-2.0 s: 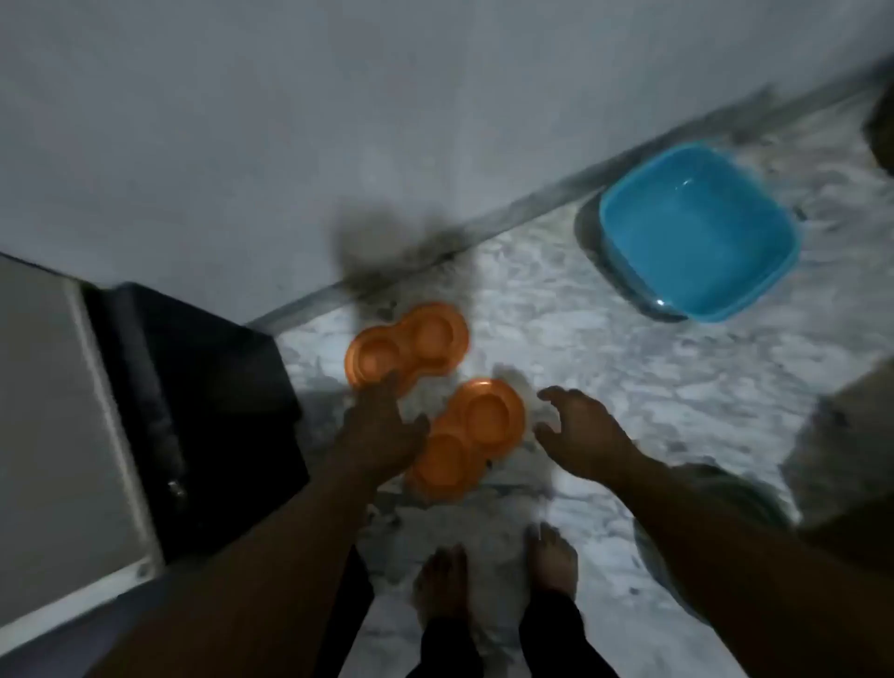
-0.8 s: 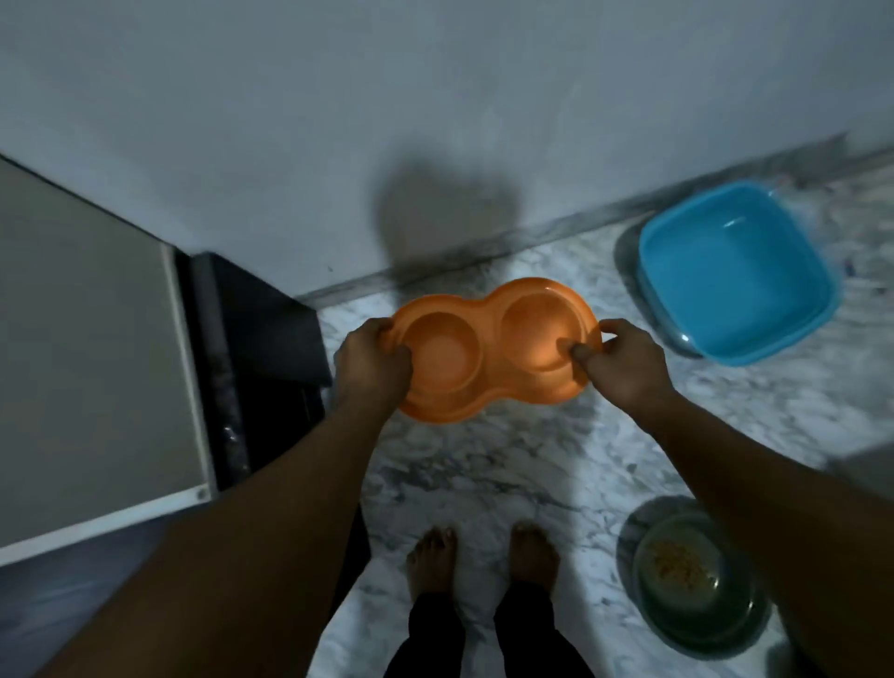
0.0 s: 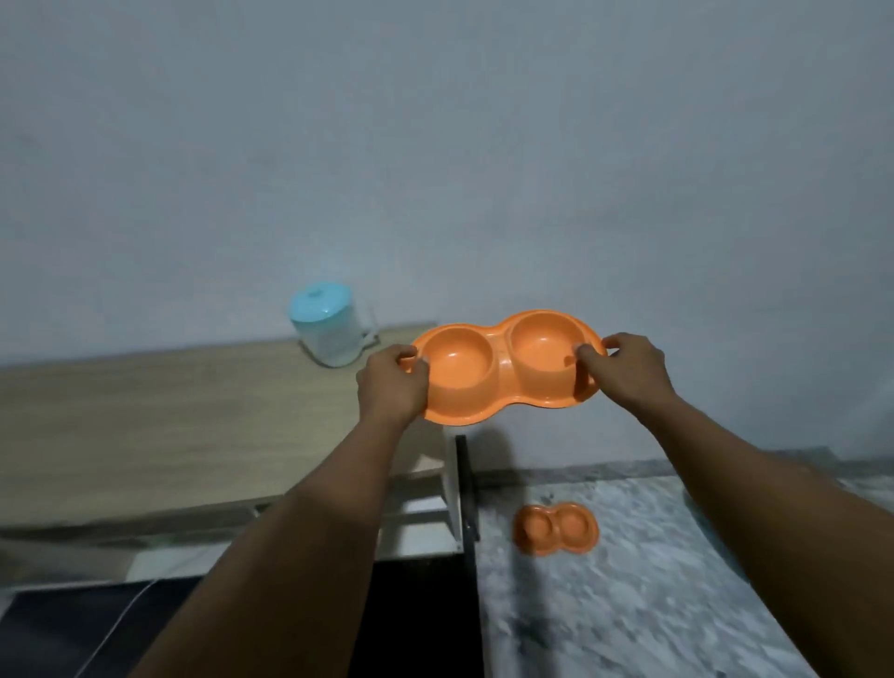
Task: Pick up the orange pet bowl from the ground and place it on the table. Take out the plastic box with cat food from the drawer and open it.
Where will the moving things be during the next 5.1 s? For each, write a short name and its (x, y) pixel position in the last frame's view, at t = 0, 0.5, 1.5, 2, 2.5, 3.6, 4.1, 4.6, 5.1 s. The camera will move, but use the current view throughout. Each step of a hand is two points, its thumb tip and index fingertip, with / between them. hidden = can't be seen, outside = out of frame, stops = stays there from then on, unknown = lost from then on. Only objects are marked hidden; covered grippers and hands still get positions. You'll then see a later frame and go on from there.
orange double pet bowl: (503, 366) (218, 429) (222, 426) stops
clear plastic cat food box: hidden hidden hidden hidden (217, 541) (340, 490) (332, 523) (138, 609) outside
clear box lid with blue seal: hidden hidden hidden hidden hidden (340, 478) (333, 508) (135, 581) outside
left hand: (423, 358)/(415, 350) (122, 428)/(126, 416) (153, 425)/(156, 417) (128, 438)/(143, 407) (196, 570)/(218, 527) (324, 504)/(315, 522) (322, 532)/(309, 513) (99, 636)/(90, 588) outside
right hand: (579, 347)/(598, 352) (291, 403)/(325, 414) (264, 410)/(304, 415) (207, 456)/(254, 423) (276, 584)/(318, 550) (361, 498)/(371, 474) (350, 527)/(366, 502) (162, 624)/(203, 572) outside/(15, 437)

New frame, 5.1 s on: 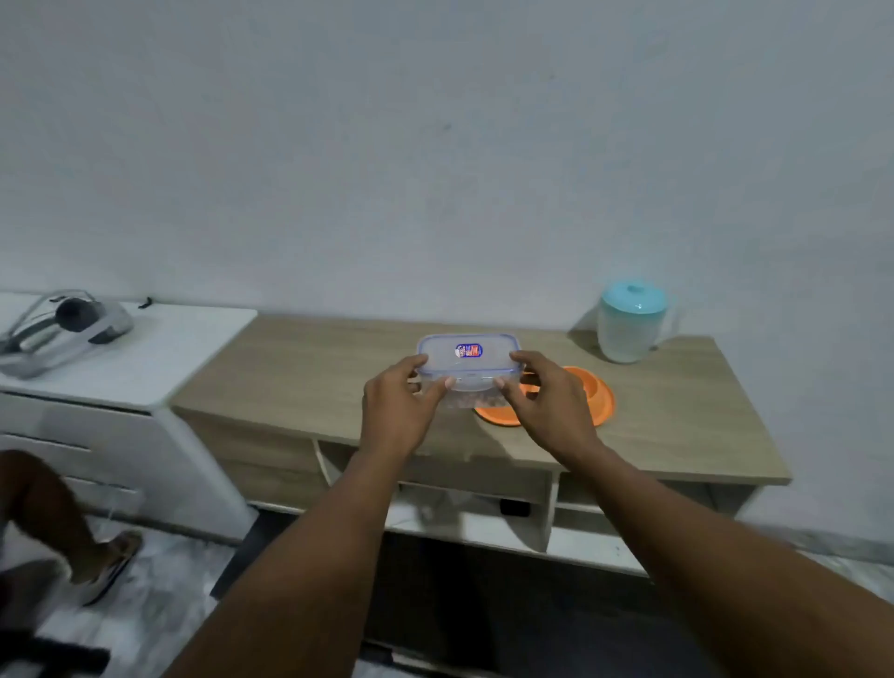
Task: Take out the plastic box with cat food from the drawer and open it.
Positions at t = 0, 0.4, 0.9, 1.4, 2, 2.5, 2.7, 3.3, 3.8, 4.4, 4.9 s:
clear plastic cat food box: (469, 375) (419, 355) (411, 367) (418, 376) stops
clear box lid with blue seal: (469, 352) (425, 347) (418, 368) (425, 377) (426, 379) (426, 380) (425, 383) (424, 381) (427, 381) (378, 319) (356, 373)
left hand: (454, 379)/(429, 357) (405, 364)/(395, 351) (397, 374)/(384, 376) (397, 376)/(393, 383) (397, 379)/(393, 386) (411, 362)/(411, 359) (408, 374)/(405, 381) (406, 375)/(406, 381) (393, 372)/(392, 378) (335, 319)/(343, 320) (331, 358)/(326, 365)
right hand: (497, 378)/(511, 356) (439, 364)/(452, 356) (431, 377)/(441, 374) (444, 377)/(453, 384) (442, 374)/(454, 386) (455, 358)/(450, 354) (436, 351)/(436, 348) (436, 358)/(438, 376) (449, 363)/(451, 374) (408, 324)/(404, 326) (379, 365)/(385, 357)

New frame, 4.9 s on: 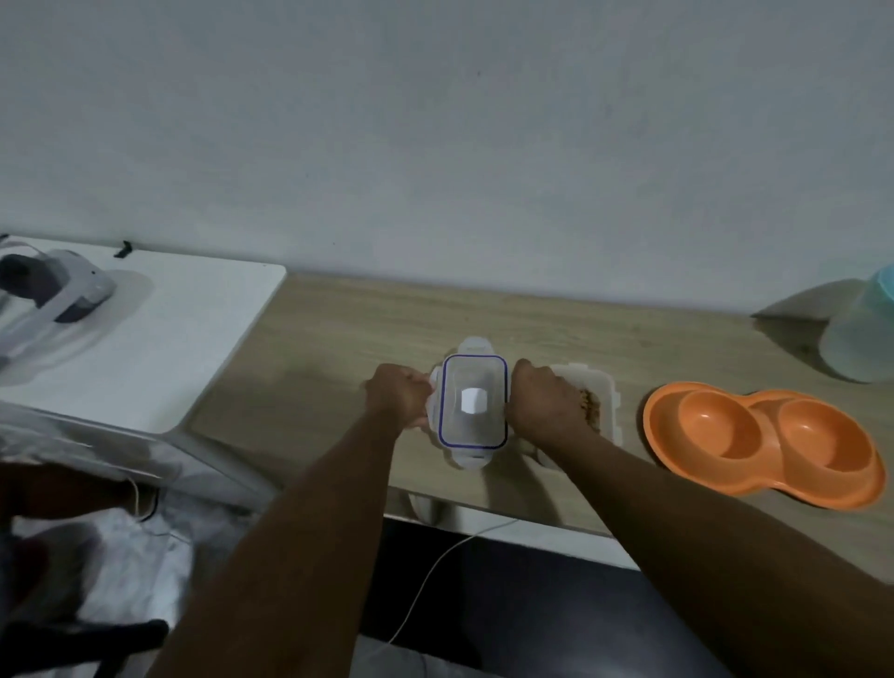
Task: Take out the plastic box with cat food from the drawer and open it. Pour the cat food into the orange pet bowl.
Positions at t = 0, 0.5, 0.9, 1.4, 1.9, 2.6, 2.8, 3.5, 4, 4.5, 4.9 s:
clear plastic cat food box: (578, 415) (578, 415) (578, 415) (581, 418) (768, 338) outside (893, 413) (832, 406) (820, 408) (814, 409) (812, 406)
left hand: (436, 382)/(429, 392) (433, 392)/(439, 390) (514, 374)/(513, 366) (553, 407)/(552, 417) (708, 333)/(711, 347) (759, 462)/(698, 402) (748, 486)/(688, 408) (747, 481)/(705, 396) (747, 480)/(703, 393) (746, 479)/(701, 393) (734, 478)/(696, 394)
right hand: (514, 396)/(519, 381) (505, 392)/(513, 387) (619, 376)/(624, 372) (620, 422)/(612, 416) (825, 327)/(796, 337) outside outside (883, 363)/(869, 365) (855, 368)/(854, 364) (848, 372)/(848, 366) (834, 377)/(842, 363)

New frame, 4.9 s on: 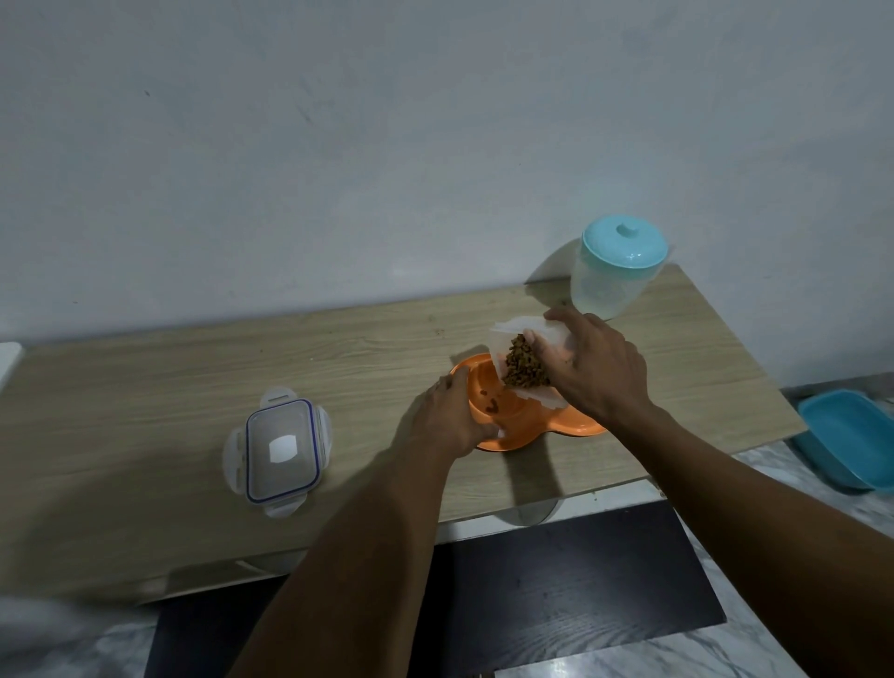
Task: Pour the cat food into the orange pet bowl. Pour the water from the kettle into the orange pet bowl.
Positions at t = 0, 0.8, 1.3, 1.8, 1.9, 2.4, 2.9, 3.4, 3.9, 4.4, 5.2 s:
clear plastic cat food box: (532, 359) (531, 358) (555, 354) (470, 356) (440, 354) (377, 401) (379, 416) stops
clear pitcher with blue lid: (617, 266) (617, 266) (617, 266) (617, 266) (617, 266) (617, 266) (617, 266) (617, 266) (617, 266) (615, 263) (633, 287)
left hand: (508, 435)/(473, 368) (509, 435)/(472, 367) (515, 435)/(478, 368) (432, 346)/(441, 366) (407, 349)/(413, 359) (336, 405)/(346, 419) (340, 413)/(344, 416) (508, 367)/(481, 327) (595, 414)/(549, 348) stops
right hand: (533, 332)/(550, 316) (531, 328)/(550, 313) (608, 316)/(593, 329) (515, 350)/(493, 356) (483, 352)/(461, 357) (408, 410)/(407, 409) (407, 421)/(418, 418) (579, 324)/(576, 339) (679, 256)/(662, 272) (657, 218)/(632, 239) (674, 234)/(648, 247)

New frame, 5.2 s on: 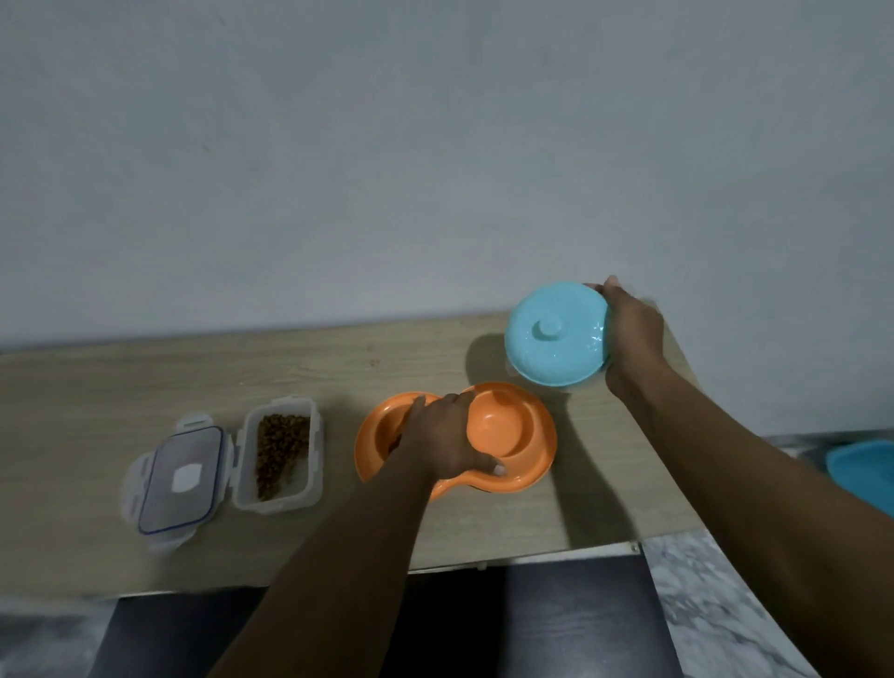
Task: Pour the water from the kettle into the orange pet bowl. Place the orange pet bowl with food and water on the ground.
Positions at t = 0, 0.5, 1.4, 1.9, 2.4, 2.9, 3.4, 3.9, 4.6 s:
clear pitcher with blue lid: (560, 335) (551, 366) (574, 327) (573, 321) (572, 360) (563, 325) stops
left hand: (508, 470)/(476, 392) (506, 471)/(479, 392) (506, 471)/(475, 389) (507, 469)/(477, 390) (507, 469)/(475, 389) (506, 469)/(476, 388) (510, 468)/(474, 388) (404, 433)/(358, 413) (388, 427)/(373, 425)
right hand: (607, 280)/(579, 292) (587, 300)/(565, 313) (614, 241)/(587, 258) (617, 237)/(588, 255) (620, 321)/(607, 326) (611, 297)/(602, 302) (637, 288)/(613, 307) (518, 404)/(545, 405) (553, 411)/(572, 402)

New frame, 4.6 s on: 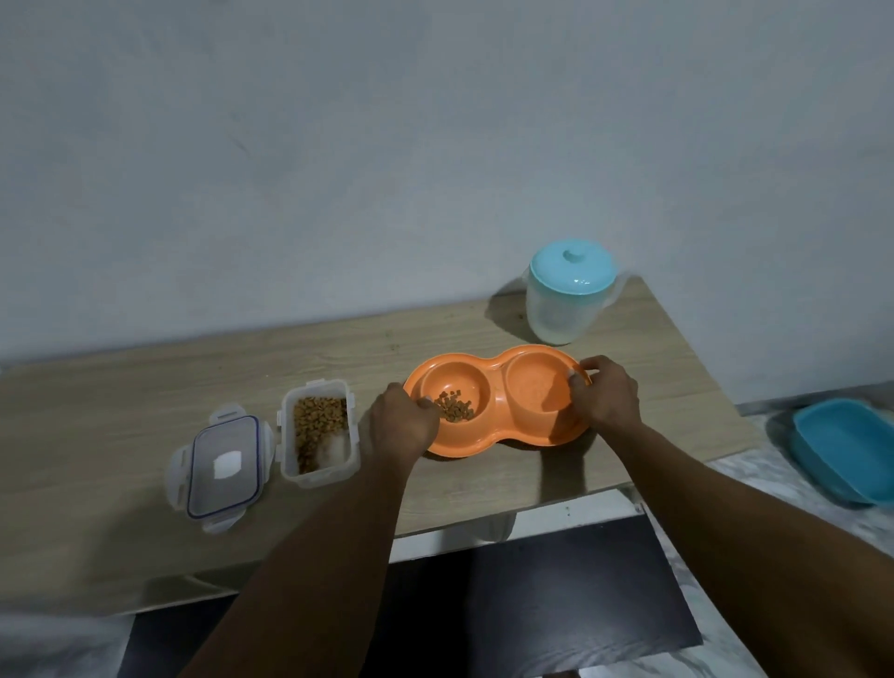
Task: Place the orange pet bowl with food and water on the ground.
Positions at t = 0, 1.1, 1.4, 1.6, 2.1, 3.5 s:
orange double pet bowl: (497, 400) outside outside outside outside (750, 477)
left hand: (424, 395)/(407, 396) outside outside outside outside (727, 467)/(717, 466)
right hand: (570, 369)/(584, 362) outside outside outside outside (794, 476)/(799, 477)

